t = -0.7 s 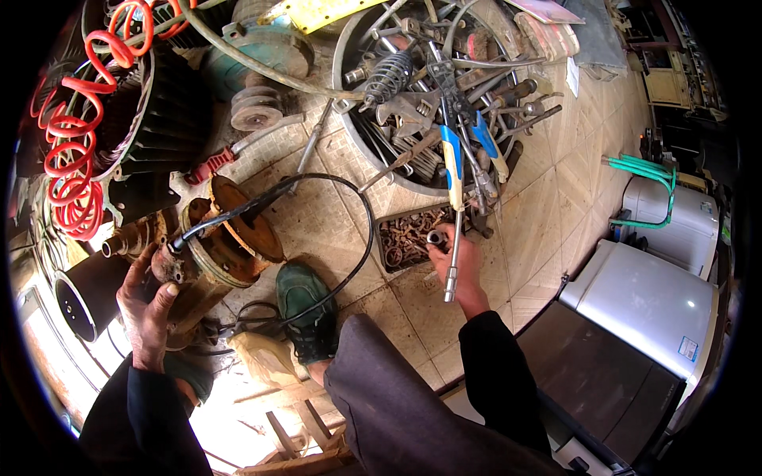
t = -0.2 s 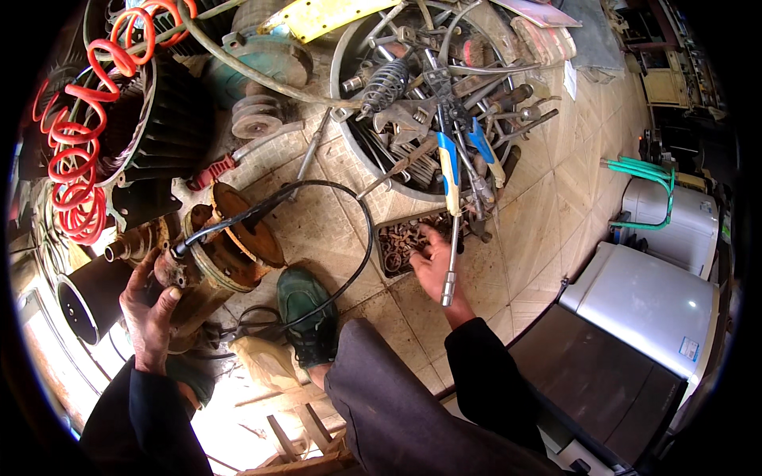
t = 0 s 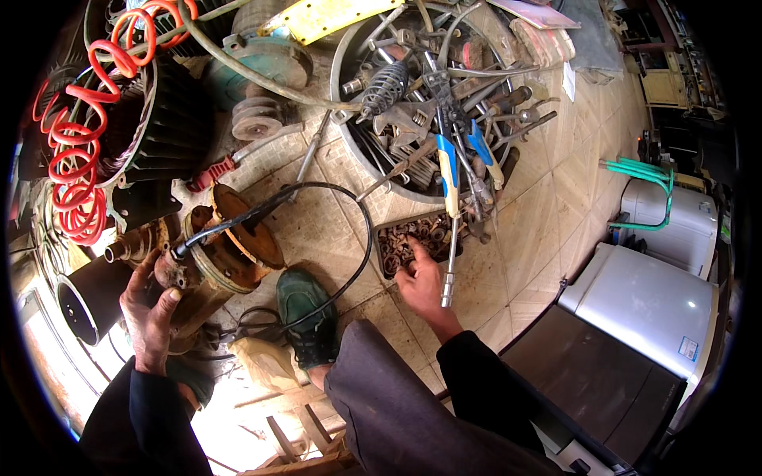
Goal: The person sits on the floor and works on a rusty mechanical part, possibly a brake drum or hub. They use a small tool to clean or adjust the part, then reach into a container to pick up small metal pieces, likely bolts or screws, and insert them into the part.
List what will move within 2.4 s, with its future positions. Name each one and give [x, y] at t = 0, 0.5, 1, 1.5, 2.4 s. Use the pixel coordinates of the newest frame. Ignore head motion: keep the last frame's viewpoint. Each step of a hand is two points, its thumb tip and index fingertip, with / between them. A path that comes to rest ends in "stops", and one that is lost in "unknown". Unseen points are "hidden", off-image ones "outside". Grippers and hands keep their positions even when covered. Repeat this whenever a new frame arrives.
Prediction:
right hand: [401, 267]/[409, 237] [418, 257]/[420, 240] [424, 257]/[426, 249] [413, 243]/[416, 228] [413, 257]/[417, 237]

